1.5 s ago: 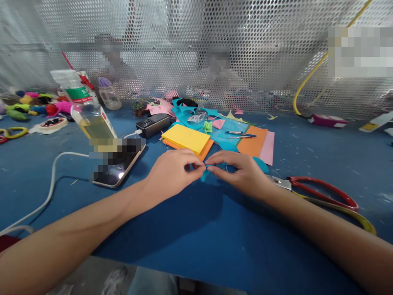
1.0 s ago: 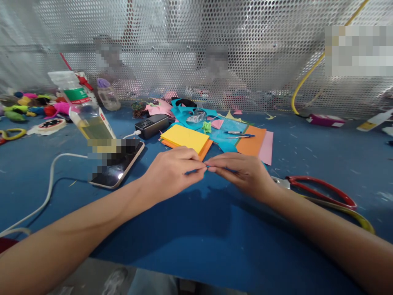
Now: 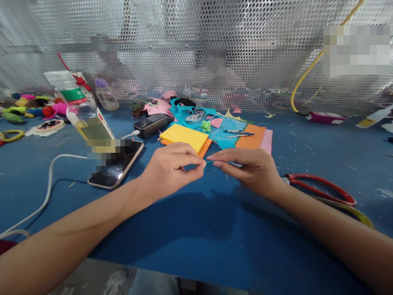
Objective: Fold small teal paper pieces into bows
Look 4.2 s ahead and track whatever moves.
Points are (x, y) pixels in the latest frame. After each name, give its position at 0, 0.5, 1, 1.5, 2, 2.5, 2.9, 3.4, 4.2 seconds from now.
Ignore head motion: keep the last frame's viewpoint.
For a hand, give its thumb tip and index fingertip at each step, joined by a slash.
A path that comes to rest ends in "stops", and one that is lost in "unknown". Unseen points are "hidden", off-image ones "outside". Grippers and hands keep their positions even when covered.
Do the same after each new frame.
left hand: (205, 165)/(205, 169) (206, 164)/(208, 158) (203, 163)/(205, 162) (206, 163)/(208, 162) (206, 163)/(205, 163) (208, 159)/(201, 159) (207, 165)/(207, 170) (208, 165)/(203, 161) (203, 166)/(206, 166)
right hand: (216, 165)/(207, 163) (213, 162)/(211, 164) (212, 166)/(209, 168) (214, 167)/(211, 169) (214, 168)/(212, 169) (214, 165)/(214, 168) (214, 168)/(213, 171) (214, 165)/(215, 168) (211, 170)/(208, 166)

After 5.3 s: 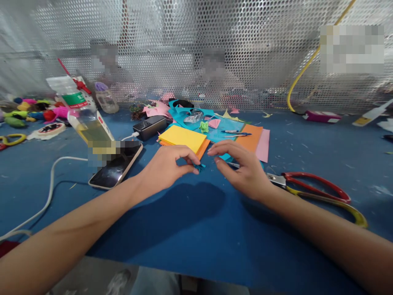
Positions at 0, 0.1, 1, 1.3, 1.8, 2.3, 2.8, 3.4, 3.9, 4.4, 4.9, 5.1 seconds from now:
small folded teal paper bow: (200, 167) (199, 165) (205, 164) (205, 164) (204, 163) (204, 167) (205, 170) (203, 162) (207, 174) (205, 166) (209, 160) (208, 163)
left hand: (194, 167)/(198, 167) (195, 165)/(201, 163) (205, 169)/(203, 162) (206, 170)/(202, 161) (199, 163)/(204, 154) (200, 165)/(204, 159) (204, 169)/(207, 162) (198, 163)/(204, 154) (210, 179)/(201, 171) (207, 175)/(201, 165) (198, 164)/(209, 162) (202, 166)/(209, 164)
right hand: (218, 159)/(209, 158) (214, 161)/(205, 158) (208, 171)/(208, 169) (209, 173)/(209, 171) (208, 169)/(210, 159) (208, 173)/(205, 164) (208, 172)/(206, 167) (209, 165)/(209, 167) (209, 169)/(204, 173) (208, 165)/(212, 169) (211, 161)/(212, 165) (211, 164)/(210, 165)

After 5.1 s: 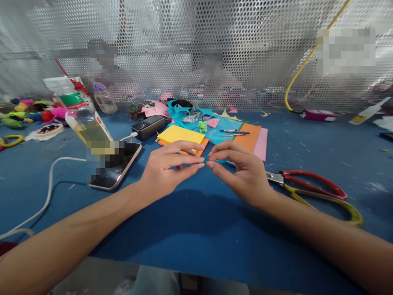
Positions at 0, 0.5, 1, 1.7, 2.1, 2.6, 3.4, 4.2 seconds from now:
left hand: (200, 165)/(206, 163) (199, 163)/(206, 160) (198, 164)/(199, 162) (198, 168)/(196, 168) (198, 162)/(205, 158) (205, 168)/(199, 156) (203, 165)/(201, 164) (204, 166)/(199, 165)
right hand: (208, 163)/(208, 164) (209, 160)/(210, 162) (207, 165)/(206, 165) (202, 168)/(202, 173) (207, 159)/(206, 163) (208, 158)/(210, 163) (207, 162)/(206, 164) (207, 162)/(208, 164)

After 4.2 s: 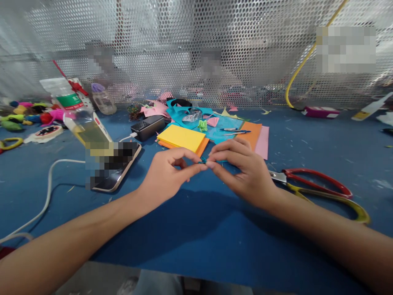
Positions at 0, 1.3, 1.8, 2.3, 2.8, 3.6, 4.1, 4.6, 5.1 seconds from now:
small folded teal paper bow: (204, 161) (204, 160) (204, 161) (205, 162) (203, 164) (173, 143) (159, 149) stops
rounded teal paper piece: hidden hidden hidden hidden hidden (224, 158) (224, 158) (219, 156) (199, 159)
left hand: (205, 166)/(200, 165) (200, 165)/(204, 159) (201, 164)/(200, 162) (201, 165)/(202, 162) (208, 177)/(208, 149) (172, 146)/(173, 146) (152, 144)/(158, 145) (189, 162)/(194, 161) (198, 162)/(199, 160)
right hand: (208, 162)/(209, 163) (207, 161)/(207, 163) (207, 161)/(208, 164) (207, 162)/(208, 165) (210, 163)/(207, 165) (212, 155)/(208, 149) (220, 142)/(213, 140) (228, 156)/(220, 158) (206, 160)/(198, 159)

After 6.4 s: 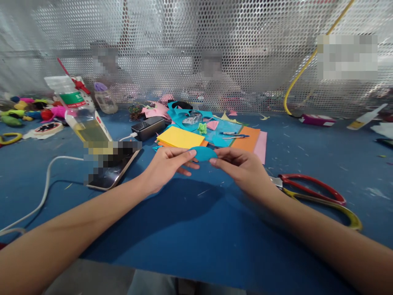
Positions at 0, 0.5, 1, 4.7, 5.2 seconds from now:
rounded teal paper piece: (203, 154) (206, 180) (206, 170) (173, 142) (175, 140)
left hand: (198, 151)/(200, 157) (210, 183)/(210, 179) (209, 168)/(202, 175) (177, 138)/(166, 140) (178, 136)/(168, 139)
right hand: (209, 161)/(211, 155) (222, 165)/(209, 168) (294, 192)/(279, 181) unknown

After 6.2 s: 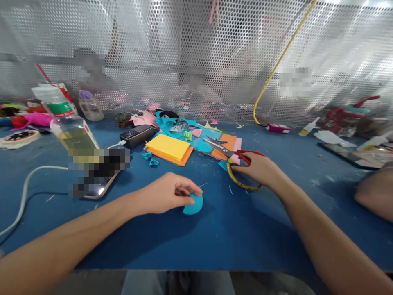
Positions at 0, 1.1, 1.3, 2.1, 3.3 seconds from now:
large scissors with red and yellow handles: (232, 157) (184, 163) (181, 164) (196, 151) (171, 175)
left hand: (197, 203)/(203, 195) (217, 273)/(192, 207) (221, 274)/(191, 209) (192, 209)/(190, 197) (206, 255)/(203, 230)
right hand: (232, 164)/(238, 161) (185, 172)/(190, 165) (182, 172)/(187, 164) (199, 161)/(205, 154) (178, 186)/(179, 172)

